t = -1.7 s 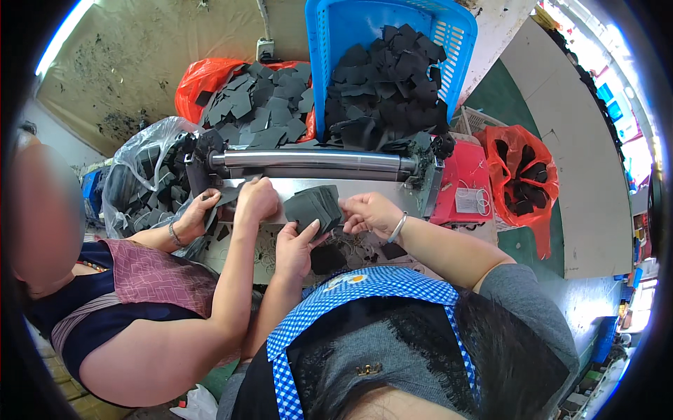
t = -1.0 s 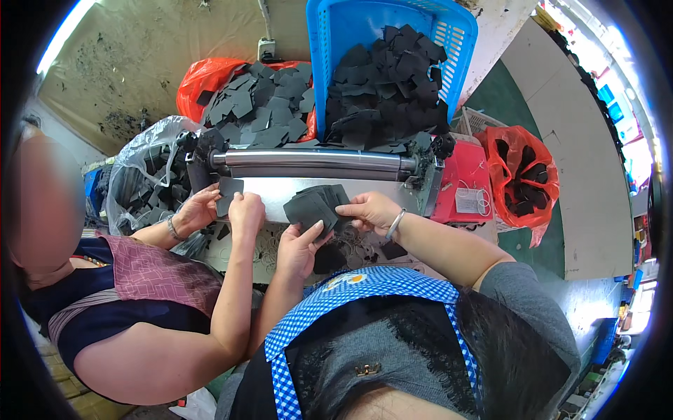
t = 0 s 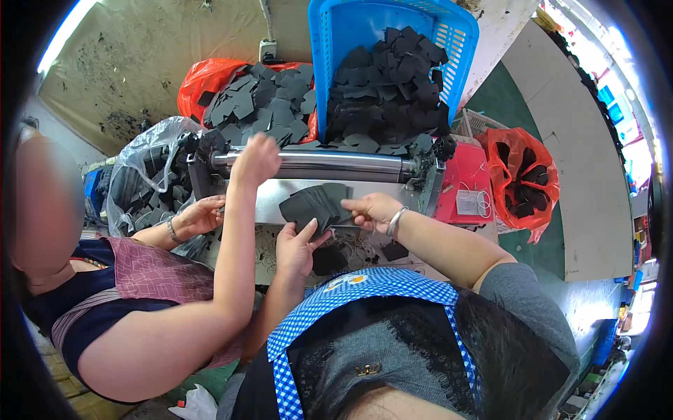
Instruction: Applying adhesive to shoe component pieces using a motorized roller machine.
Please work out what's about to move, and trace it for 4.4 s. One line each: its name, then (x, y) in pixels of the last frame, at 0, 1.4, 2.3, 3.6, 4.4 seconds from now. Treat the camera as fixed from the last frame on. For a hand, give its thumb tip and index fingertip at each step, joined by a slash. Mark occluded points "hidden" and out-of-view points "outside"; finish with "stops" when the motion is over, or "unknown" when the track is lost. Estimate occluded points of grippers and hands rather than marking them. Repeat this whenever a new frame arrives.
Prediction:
stack of black shoe pieces: (309, 209) (289, 209) (305, 208) (305, 210) (309, 212)
left hand: (314, 220)/(312, 215) (296, 221)/(292, 215) (310, 221)/(305, 211) (313, 221)/(312, 216) (313, 222)/(311, 217)
right hand: (346, 200)/(351, 207) (344, 184)/(341, 190) (350, 192)/(349, 196) (357, 199)/(357, 207) (362, 191)/(363, 202)

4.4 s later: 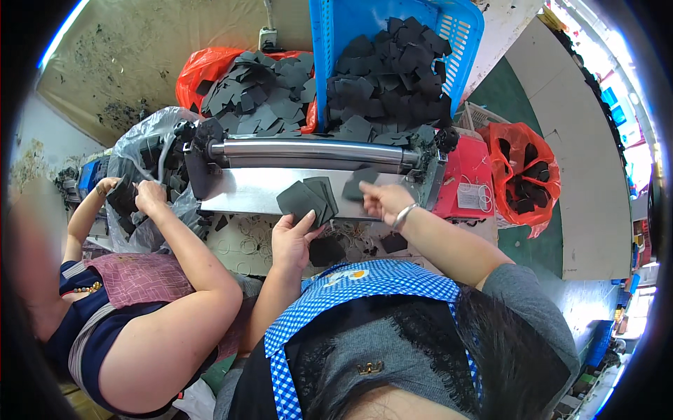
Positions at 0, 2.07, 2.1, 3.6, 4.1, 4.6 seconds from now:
stack of black shoe pieces: (307, 203) (308, 202) (306, 202) (311, 201) (338, 201) hidden
left hand: (311, 213)/(309, 208) (315, 212)/(312, 207) (314, 212)/(311, 207) (315, 212)/(315, 210) (327, 225)/(321, 228) (330, 259)/(314, 237)
right hand: (362, 182)/(362, 193) (348, 197)/(349, 203) (351, 193)/(352, 199) (347, 195)/(347, 205) (345, 198)/(347, 210) (355, 187)/(355, 196)

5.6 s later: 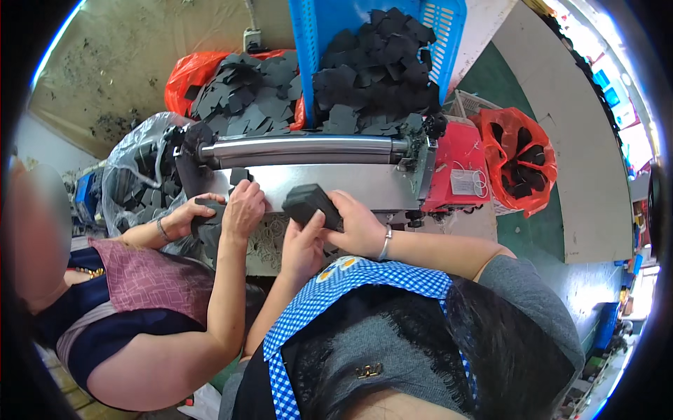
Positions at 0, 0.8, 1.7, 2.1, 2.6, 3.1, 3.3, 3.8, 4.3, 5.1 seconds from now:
stack of black shoe pieces: (312, 208) (302, 205) (306, 200) (307, 200) (307, 202) (299, 202) (307, 201) (306, 199) (306, 200) (299, 202)
single black shoe piece: hidden hidden hidden hidden (332, 188) (343, 177) hidden hidden hidden hidden
right hand: (320, 226)/(320, 199) (353, 182)/(352, 188) (341, 189)/(347, 196) (337, 195)/(341, 202) (337, 194)/(344, 201) (345, 180)/(346, 188) (334, 199)/(336, 203) (340, 188)/(341, 191) (340, 191)/(342, 196) (350, 173)/(353, 181)

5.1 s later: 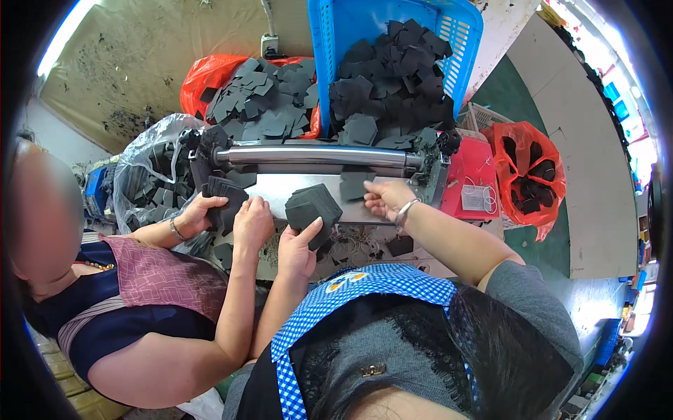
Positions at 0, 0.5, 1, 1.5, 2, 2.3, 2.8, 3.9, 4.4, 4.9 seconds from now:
stack of black shoe pieces: (312, 212) (311, 218) (303, 225) (312, 218) (312, 210) (325, 209) (318, 203) (315, 206) (322, 210) (316, 208)
left hand: (320, 221)/(318, 211) (317, 226)/(314, 216) (312, 233)/(307, 223) (318, 227)/(312, 217) (316, 222)/(313, 211) (327, 219)/(328, 208) (322, 215)/(320, 205) (320, 217)/(319, 206) (328, 222)/(329, 212) (323, 221)/(321, 209)
right hand: (363, 184)/(366, 193) (353, 128)/(361, 128) (362, 96)/(375, 86) (375, 68)/(374, 74) (350, 194)/(348, 197) (348, 209)/(348, 210) (347, 203)/(346, 207) (358, 193)/(356, 199) (347, 210)/(349, 211) (367, 181)/(364, 188)

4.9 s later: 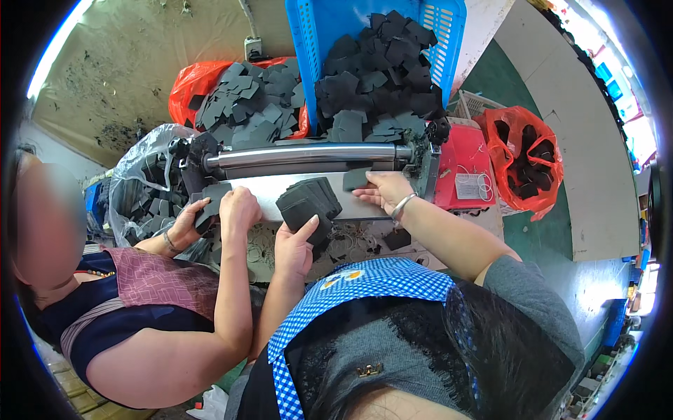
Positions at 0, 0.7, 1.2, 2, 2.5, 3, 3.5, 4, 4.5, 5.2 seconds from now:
right hand: (359, 177)/(356, 184) (340, 205)/(344, 207) (344, 202)/(344, 205) (344, 197)/(345, 202) (357, 178)/(358, 185) (349, 201)/(349, 208) (346, 199)/(347, 206) (366, 191)/(365, 198) (358, 197)/(361, 205) (353, 184)/(351, 192)

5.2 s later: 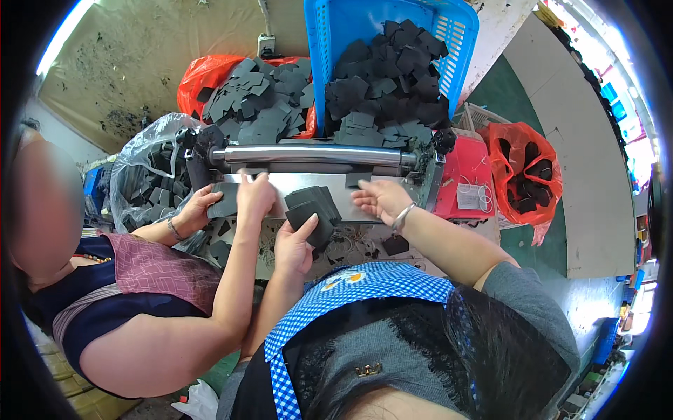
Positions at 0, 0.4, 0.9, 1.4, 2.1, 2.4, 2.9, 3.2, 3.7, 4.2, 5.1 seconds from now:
single black shoe piece: hidden hidden hidden hidden (348, 197) (356, 193) (358, 169) hidden hidden hidden hidden
right hand: (357, 187)/(354, 195) (344, 210)/(348, 216) (352, 205)/(353, 211) (346, 207)/(350, 212) (360, 196)/(362, 204) (365, 192)/(364, 199) (356, 195)/(356, 203) (350, 203)/(349, 208) (352, 202)/(349, 208) (356, 197)/(357, 207) (371, 185)/(366, 194)

